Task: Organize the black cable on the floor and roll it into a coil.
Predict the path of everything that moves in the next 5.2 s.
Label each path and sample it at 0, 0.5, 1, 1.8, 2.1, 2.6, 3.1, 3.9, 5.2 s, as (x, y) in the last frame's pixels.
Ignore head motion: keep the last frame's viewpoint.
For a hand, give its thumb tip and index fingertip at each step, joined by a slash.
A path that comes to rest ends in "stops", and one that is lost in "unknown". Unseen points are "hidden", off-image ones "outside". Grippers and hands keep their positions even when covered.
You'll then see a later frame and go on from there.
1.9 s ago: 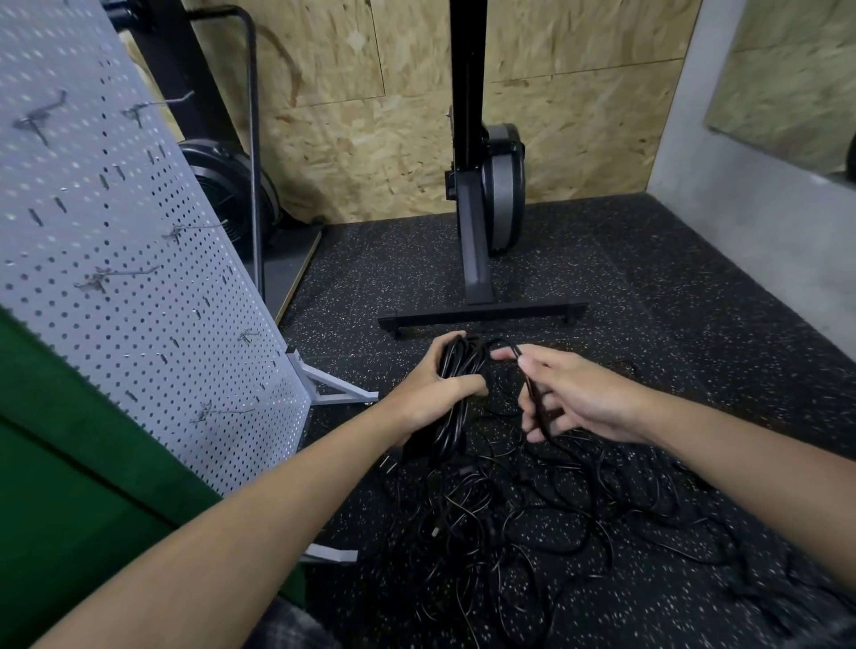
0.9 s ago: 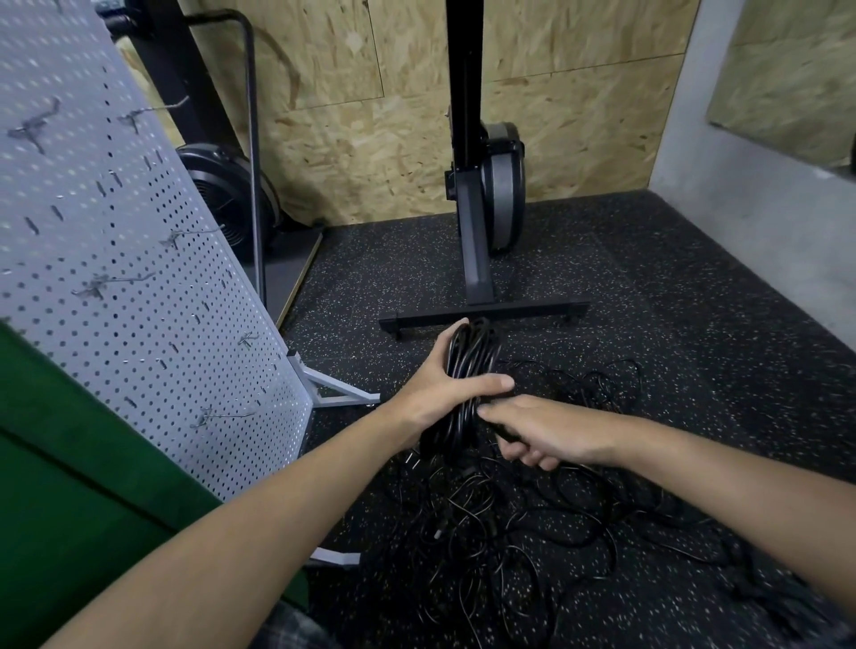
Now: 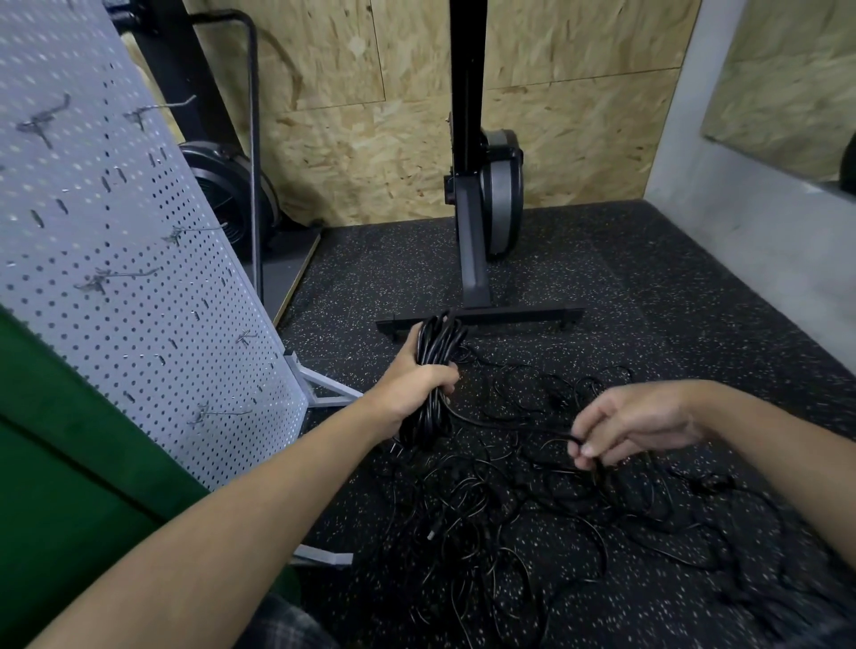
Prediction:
black power cable: (433, 380) (424, 392) (464, 420) (433, 387) (435, 382) (463, 386) (438, 382) (468, 403) (521, 457)
left hand: (453, 386)/(454, 345) (447, 398)/(454, 366) (500, 414)/(502, 399) (466, 375)/(452, 350) (484, 350)/(445, 331) (492, 387)/(472, 349) (460, 352)/(467, 368) (486, 419)/(482, 414) (492, 503)/(506, 417)
right hand: (583, 458)/(570, 462) (534, 424)/(522, 436) (505, 413)/(512, 433) (529, 400)/(531, 427) (503, 357)/(480, 379) (474, 415)/(490, 441) (478, 471)/(472, 492) (493, 450)/(523, 461) (522, 399)/(519, 416)

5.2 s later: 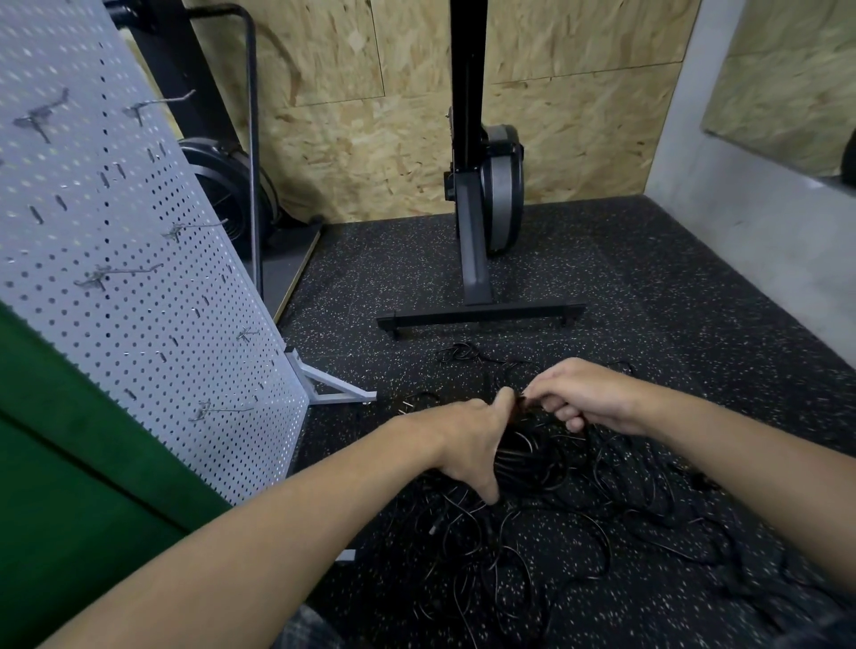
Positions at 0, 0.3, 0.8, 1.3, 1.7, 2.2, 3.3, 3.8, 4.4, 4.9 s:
black power cable: (524, 452) (507, 434) (493, 403) (467, 369) (498, 389) (550, 428) (502, 422) (484, 362) (530, 464) (524, 456)
left hand: (495, 499)/(509, 413) (483, 480)/(470, 439) (484, 434)/(471, 379) (473, 405)/(456, 366) (470, 439)/(490, 365) (506, 474)/(580, 362) (494, 455)/(486, 424) (476, 415)/(489, 380) (472, 488)/(526, 456) (484, 459)/(507, 420)
right hand: (525, 395)/(522, 412) (519, 374)/(511, 394) (501, 362)/(481, 370) (471, 416)/(476, 431) (490, 447)/(535, 478) (545, 438)/(539, 434) (497, 379)/(483, 397) (492, 430)/(518, 465) (538, 430)/(552, 443) (521, 395)/(535, 413)

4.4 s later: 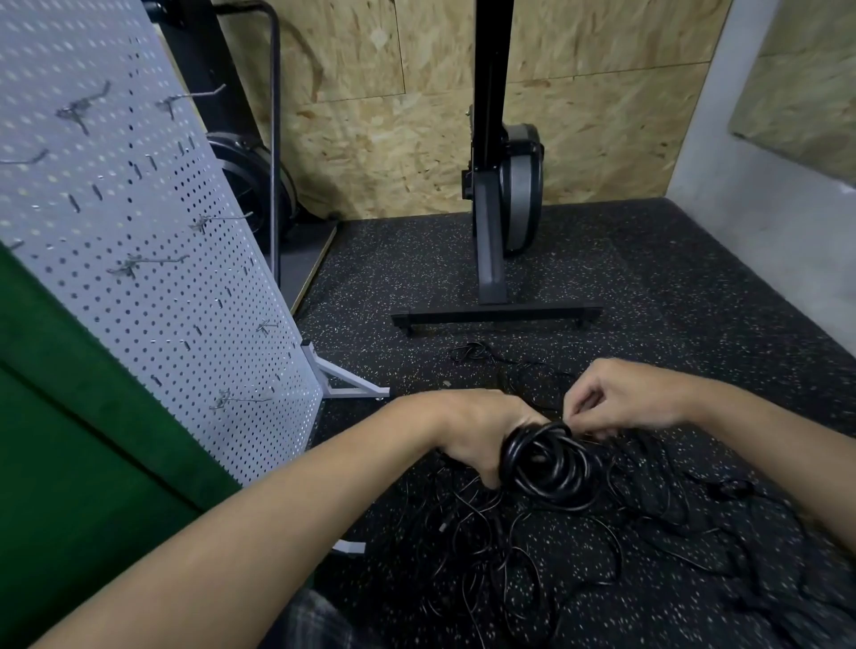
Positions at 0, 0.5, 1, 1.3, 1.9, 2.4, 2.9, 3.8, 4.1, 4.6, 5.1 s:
black power cable: (548, 464) (541, 456) (549, 431) (523, 415) (494, 391) (501, 395) (509, 379) (522, 379) stops
left hand: (489, 486)/(544, 456) (501, 458)/(525, 420) (521, 466)/(511, 393) (517, 443)/(497, 398) (513, 343)/(526, 374) (509, 366)/(510, 374) (513, 346)/(505, 348) (519, 334)/(501, 344) (524, 337)/(508, 342) (534, 354)/(523, 332) (513, 332)/(516, 331)
right hand: (557, 431)/(571, 444) (541, 396)/(554, 414) (521, 379)/(526, 392) (514, 374)/(518, 396) (517, 391)/(502, 382) (529, 365)/(543, 350) (523, 361)/(538, 311) (534, 348)/(546, 288) (536, 357)/(536, 327) (540, 371)/(532, 352) (521, 351)/(537, 304)

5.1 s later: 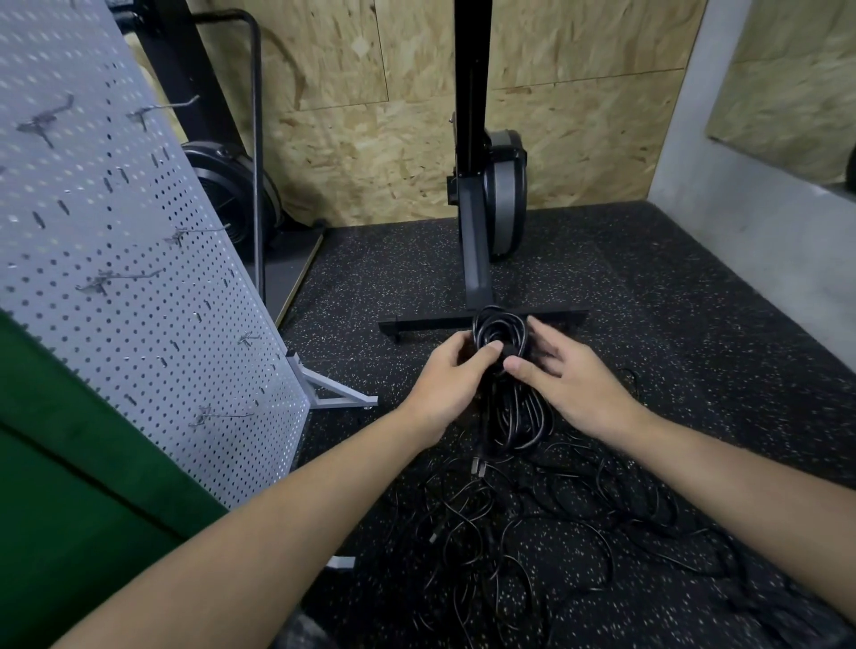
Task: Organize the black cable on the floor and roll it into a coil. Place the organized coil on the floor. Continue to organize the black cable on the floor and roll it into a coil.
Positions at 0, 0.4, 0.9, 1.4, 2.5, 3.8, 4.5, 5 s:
black power cable: (508, 383) (515, 385) (523, 392) (522, 394) (354, 442) (314, 509) (337, 497) (337, 497)
black power cable: (564, 517) (564, 517) (564, 517) (564, 517) (564, 517) (564, 517) (542, 447) (595, 457)
left hand: (495, 340)/(499, 340) (510, 351)/(505, 347) (534, 384)/(518, 352) (518, 367)/(516, 359) (379, 415)/(360, 400) (337, 483)/(319, 451) (480, 468)/(494, 445) (557, 510)/(567, 481)
right hand: (502, 361)/(519, 312) (511, 358)/(501, 336) (519, 353)/(512, 341) (514, 352)/(514, 333) (431, 442)/(406, 384) (421, 469)/(416, 433) (558, 477)/(555, 438) (651, 525)/(651, 487)

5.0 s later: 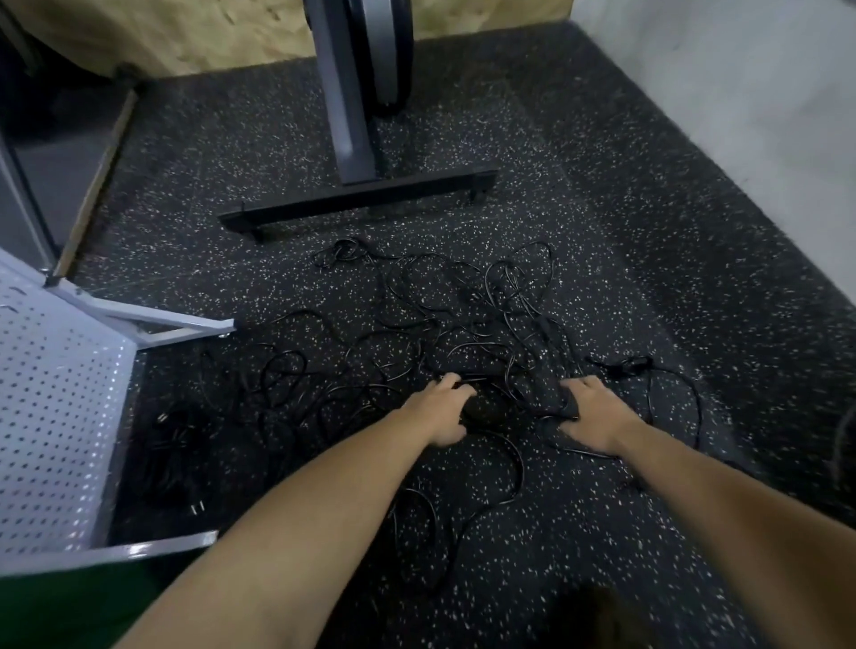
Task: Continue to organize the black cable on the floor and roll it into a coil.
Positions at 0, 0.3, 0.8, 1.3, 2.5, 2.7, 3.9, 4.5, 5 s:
black power cable: (495, 375) (510, 360) (524, 361) (533, 375) hidden hidden hidden hidden hidden
left hand: (459, 429)/(472, 390) (486, 426)/(504, 384) (501, 411)/(517, 372) (519, 335)/(512, 292) (207, 254)/(208, 201) (230, 279)/(247, 274) (258, 307)/(261, 362) (299, 280)/(284, 326) (257, 301)/(255, 336)
right hand: (563, 426)/(564, 381) (618, 388)/(612, 336) (597, 366)/(595, 358) (537, 315)/(528, 310) (261, 248)/(216, 225) (275, 243)/(240, 231) (395, 149)/(363, 134) (335, 303)/(343, 296) (385, 326)/(392, 252)

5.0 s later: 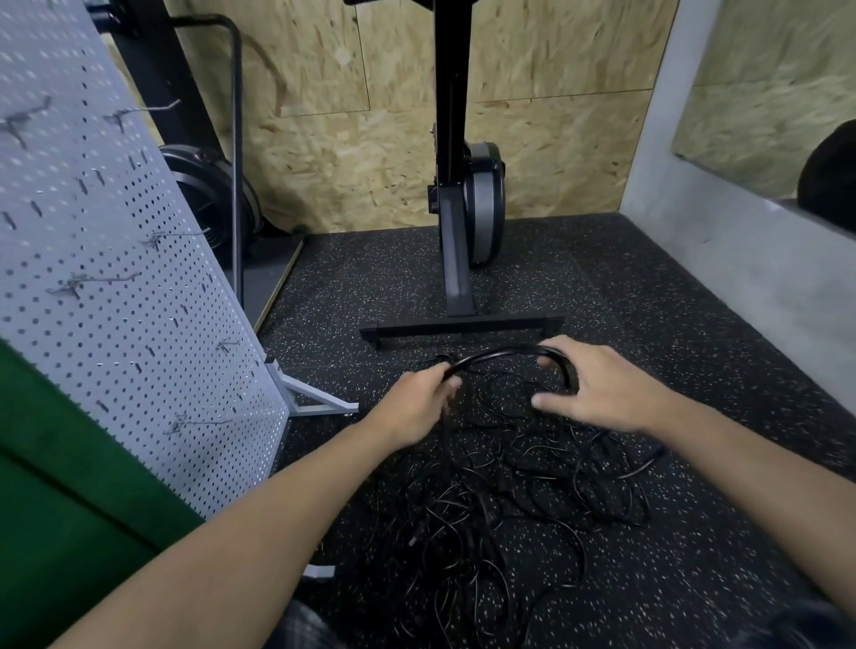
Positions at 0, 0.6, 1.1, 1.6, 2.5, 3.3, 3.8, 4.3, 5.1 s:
black power cable: (506, 381) (508, 386) (512, 395) (507, 405) (517, 386) (527, 351) (537, 344) (518, 353) (567, 373)
left hand: (456, 379)/(451, 397) (447, 405)/(436, 429) (498, 395)/(491, 401) (464, 395)/(463, 413) (495, 368)/(493, 375) (508, 374)/(512, 360) (511, 358)/(539, 330) (529, 379)/(519, 376) (501, 419)/(485, 437)
right hand: (530, 394)/(530, 361) (564, 363)/(558, 373) (531, 376)/(538, 399) (548, 402)/(539, 394) (536, 357)/(569, 358) (544, 311)/(522, 338) (554, 323)/(523, 323) (507, 349)/(502, 373) (570, 313)/(552, 312)

